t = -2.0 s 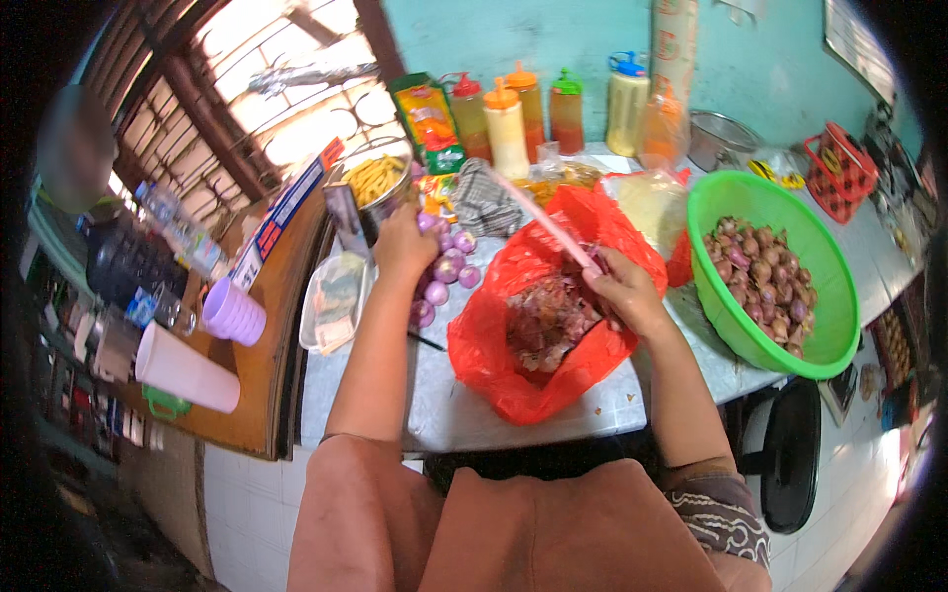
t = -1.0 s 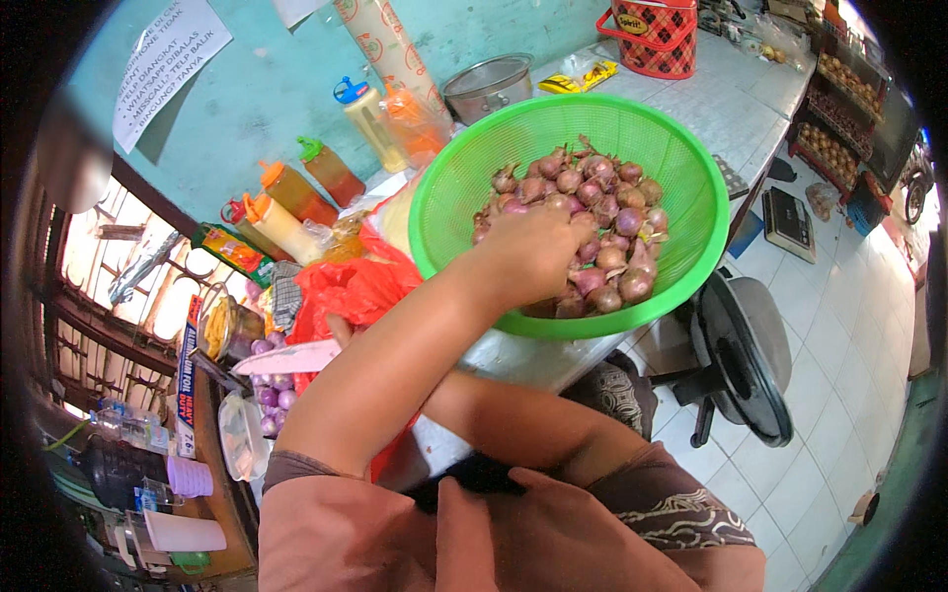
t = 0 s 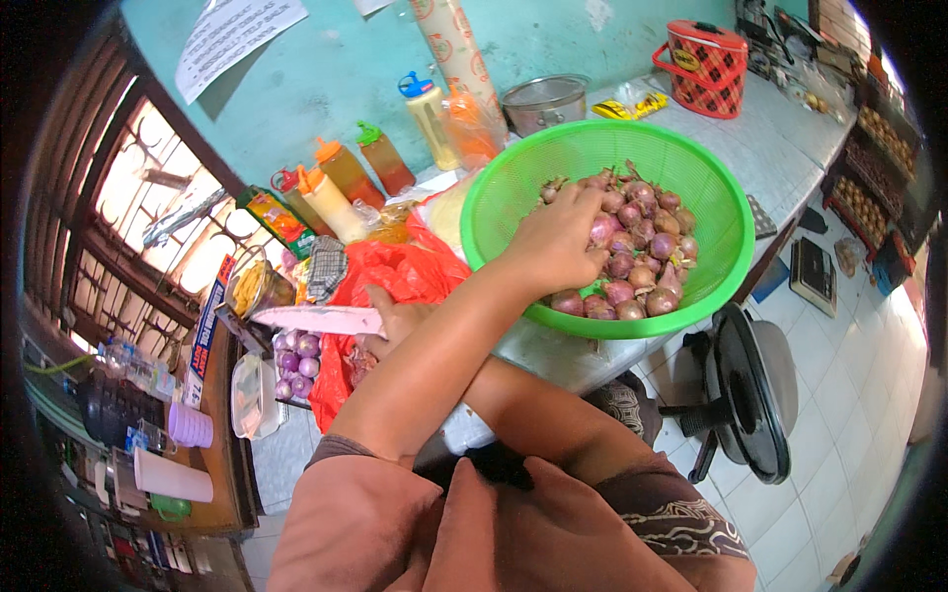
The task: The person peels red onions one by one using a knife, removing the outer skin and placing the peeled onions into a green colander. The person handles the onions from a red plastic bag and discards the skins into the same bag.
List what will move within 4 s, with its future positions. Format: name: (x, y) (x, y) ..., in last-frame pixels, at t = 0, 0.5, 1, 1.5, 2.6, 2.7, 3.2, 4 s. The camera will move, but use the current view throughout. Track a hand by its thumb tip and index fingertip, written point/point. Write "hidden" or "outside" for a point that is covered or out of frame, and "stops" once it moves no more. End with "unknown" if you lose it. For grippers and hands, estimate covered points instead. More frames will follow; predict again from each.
pink kitchen knife: (326, 320) (364, 254) (364, 271) (347, 355) (346, 351) (343, 344) (315, 327) (327, 307)
red onion: (590, 200) (369, 353) (365, 334) (357, 335) (349, 344) (348, 338) (330, 344) (332, 340)
left hand: (599, 257)/(600, 213) (360, 353)/(383, 328) (356, 318)/(371, 309) (339, 335)/(367, 325) (343, 343)/(355, 335) (342, 342)/(352, 332) (323, 339)/(329, 335) (330, 339)/(335, 329)
right hand: (367, 341)/(381, 288) (390, 289)/(404, 261) (391, 309)/(394, 279) (380, 375)/(366, 316) (372, 378)/(370, 326) (369, 376)/(367, 322) (337, 364)/(345, 317) (349, 343)/(355, 320)

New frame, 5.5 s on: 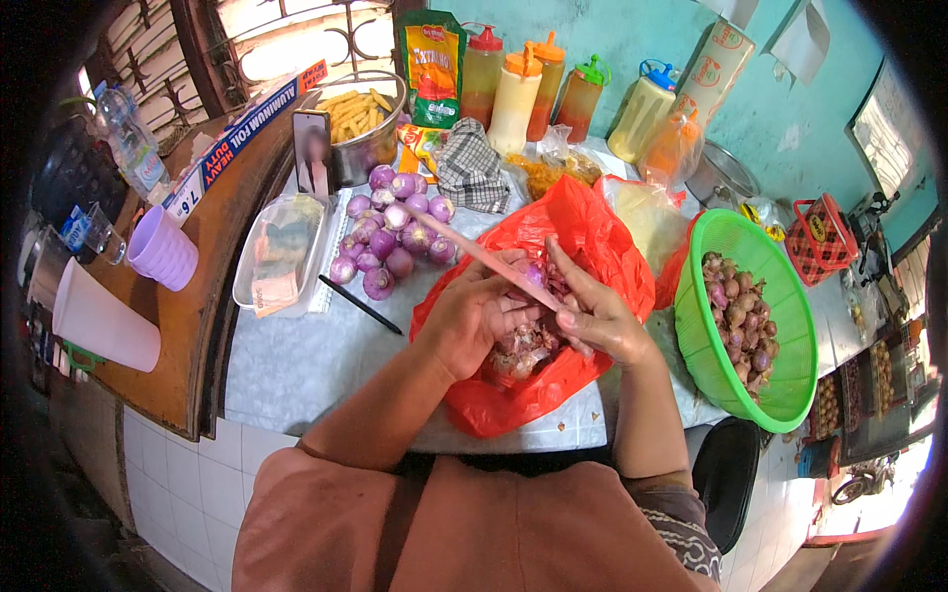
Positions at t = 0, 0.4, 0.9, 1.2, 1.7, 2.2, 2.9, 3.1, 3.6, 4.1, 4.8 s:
pink kitchen knife: (496, 263) (497, 256) (548, 256) (545, 226) (488, 278) (508, 241) (495, 280) (493, 272) (536, 224) (506, 263) (513, 266)
red onion: (526, 274) (526, 276) (531, 287) (524, 301) (524, 279) (528, 293) (519, 274) (518, 276) (517, 293) (520, 271) (519, 272)
left hand: (507, 271)/(519, 256) (508, 270)/(519, 256) (511, 270)/(531, 264) (509, 269)/(540, 268) (514, 270)/(525, 259) (515, 275)/(530, 264) (505, 268)/(518, 260) (508, 272)/(521, 261) (501, 272)/(521, 265) (528, 287)/(530, 258) (534, 292)/(530, 263)
right hand: (558, 314)/(557, 247) (554, 313)/(543, 257) (563, 288)/(545, 258) (571, 273)/(559, 244) (553, 329)/(545, 255) (561, 303)/(546, 263) (560, 323)/(549, 255) (555, 325)/(542, 265) (572, 280)/(566, 244) (558, 318)/(543, 258) (562, 326)/(539, 271)

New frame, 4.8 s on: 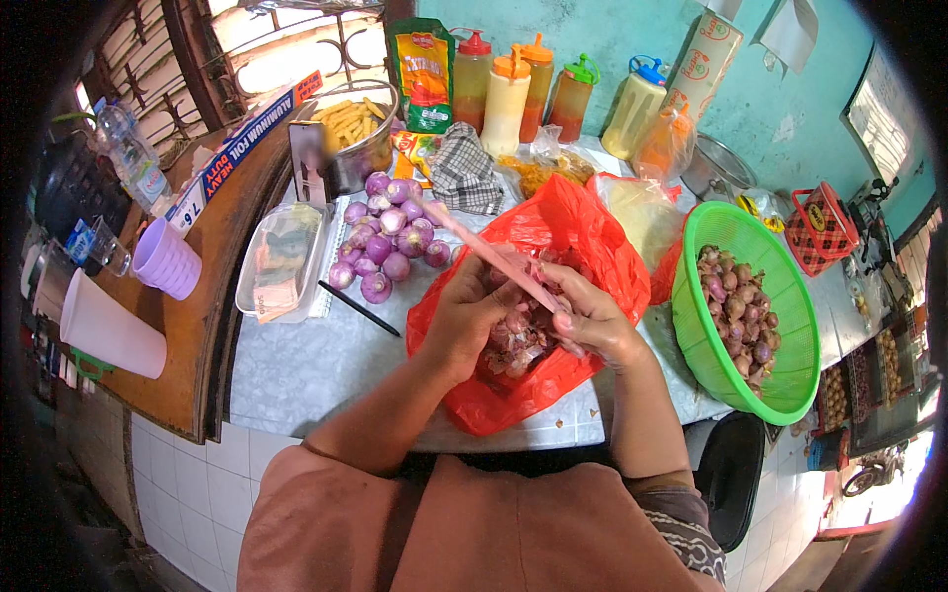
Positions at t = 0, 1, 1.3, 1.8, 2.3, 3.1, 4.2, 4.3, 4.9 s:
pink kitchen knife: (505, 265) (532, 270) (542, 253) (535, 279) (504, 264) (511, 246) (510, 241) (531, 223) (502, 217)
red onion: (511, 271) (513, 276) (516, 280) (504, 267) (513, 282) (514, 278) (512, 277) (528, 292) (502, 266)
left hand: (526, 289)/(522, 262) (510, 270)/(521, 262) (506, 269)/(517, 264) (513, 274)/(515, 262) (529, 296)/(523, 270) (527, 296)/(521, 263) (525, 293)/(520, 258) (536, 309)/(529, 266) (499, 273)/(498, 238)
right hand: (555, 322)/(532, 269) (559, 313)/(542, 254) (571, 299)/(552, 257) (563, 316)/(558, 244) (556, 322)/(538, 268) (550, 319)/(540, 271) (555, 306)/(539, 266) (563, 295)/(545, 263) (527, 284)/(550, 243)

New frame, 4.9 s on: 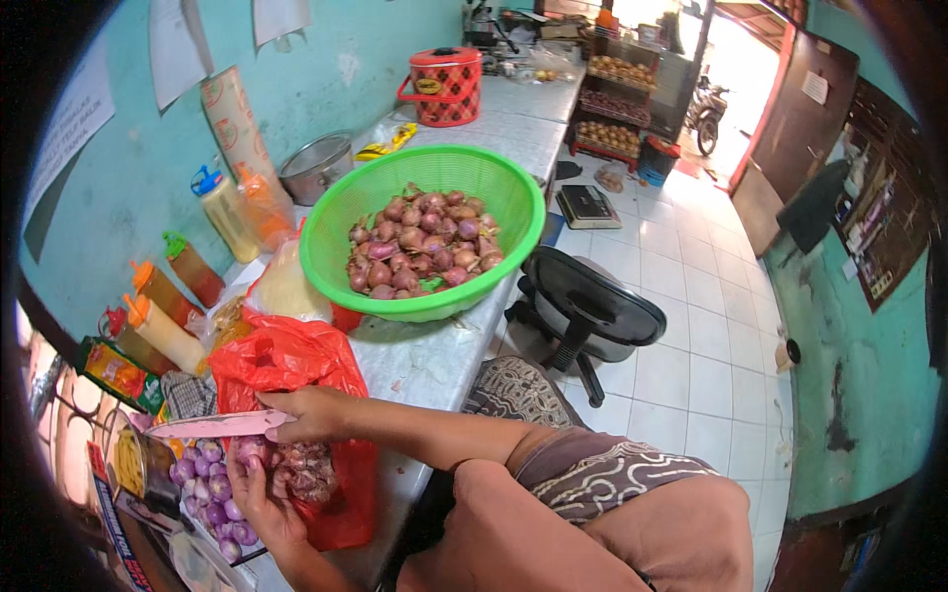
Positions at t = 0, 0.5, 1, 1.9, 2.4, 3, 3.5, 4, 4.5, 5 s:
pink kitchen knife: (222, 425) (248, 401) (230, 443) (242, 426) (229, 430) (230, 455) (232, 426) (246, 423) (238, 450) (249, 424)
red onion: (255, 450) (263, 441) (259, 440) (261, 442) (259, 446) (265, 446) (268, 447) (273, 450) (271, 450) (281, 450)
left hand: (255, 460)/(237, 437) (277, 451)/(248, 422) (271, 452)/(253, 424) (267, 448)/(254, 426) (263, 451)/(254, 426) (272, 460)/(259, 427) (271, 461)/(261, 428) (275, 463)/(261, 426) (278, 463)/(266, 427) (288, 461)/(275, 425)
right hand: (278, 439)/(262, 394) (299, 427)/(284, 389) (295, 468)/(274, 417) (290, 452)/(265, 429) (290, 458)/(266, 422) (298, 477)/(268, 428) (290, 454)/(265, 424) (295, 453)/(274, 415) (301, 469)/(272, 431) (306, 457)/(285, 424)

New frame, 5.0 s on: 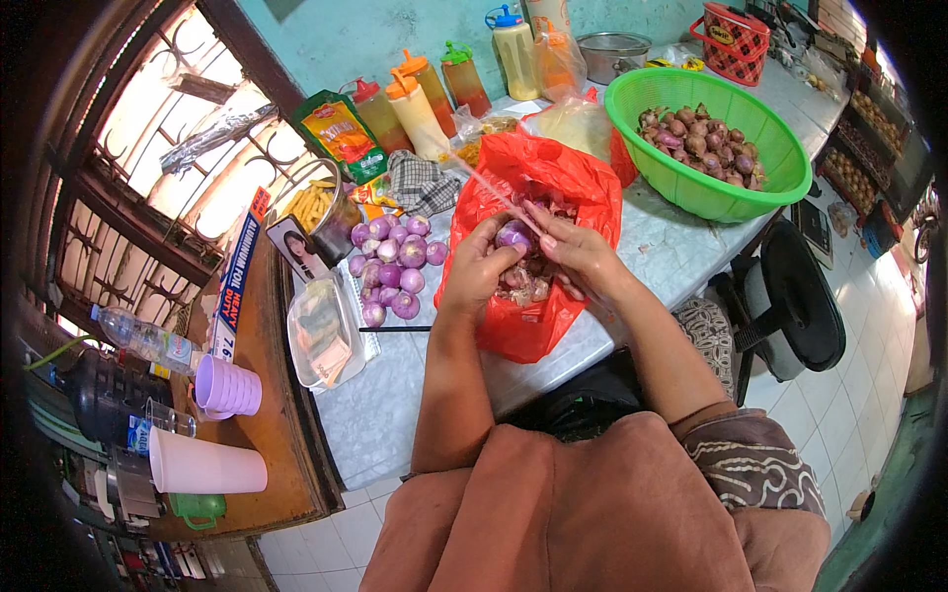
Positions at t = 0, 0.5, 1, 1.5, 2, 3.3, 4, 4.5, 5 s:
pink kitchen knife: (501, 198) (480, 208) (474, 218) (496, 186) (518, 174) (497, 202) (479, 216) (507, 195) (479, 197)
red onion: (514, 237) (506, 231) (508, 232) (510, 235) (492, 227) (504, 234) (502, 239) (511, 238) (503, 234)
left hand: (517, 247)/(519, 215) (516, 243)/(513, 210) (515, 240)/(513, 209) (511, 247)/(514, 216) (483, 226)/(498, 205) (518, 250)/(499, 196) (517, 257)/(501, 204) (522, 251)/(509, 203) (517, 245)/(505, 203)
right hand: (543, 249)/(530, 219) (535, 256)/(523, 216) (532, 261)/(520, 218) (541, 234)/(529, 208) (555, 221)/(555, 198) (537, 245)/(524, 219) (529, 262)/(520, 230) (546, 236)/(530, 214) (532, 246)/(518, 218)

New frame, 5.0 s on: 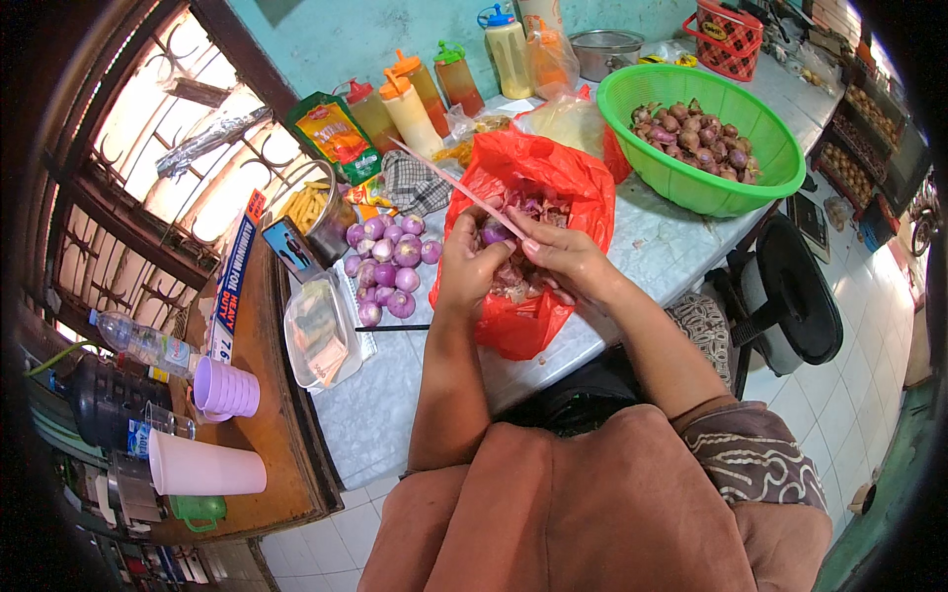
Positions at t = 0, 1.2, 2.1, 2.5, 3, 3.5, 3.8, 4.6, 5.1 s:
pink kitchen knife: (471, 195) (491, 181) (463, 216) (497, 196) (503, 164) (496, 187) (500, 178) (508, 191) (482, 209)
left hand: (510, 243)/(498, 201) (473, 225)/(488, 206) (479, 229)/(493, 210) (500, 219)/(502, 203) (492, 214)/(496, 205) (500, 215)/(506, 207) (499, 214)/(509, 207) (484, 225)/(496, 205) (504, 248)/(497, 197)
right hand: (525, 244)/(511, 216) (540, 230)/(526, 210) (514, 255)/(509, 216) (532, 243)/(521, 213) (543, 213)/(533, 199) (538, 231)/(524, 210) (537, 221)/(525, 199) (538, 232)/(537, 201) (531, 252)/(522, 220)

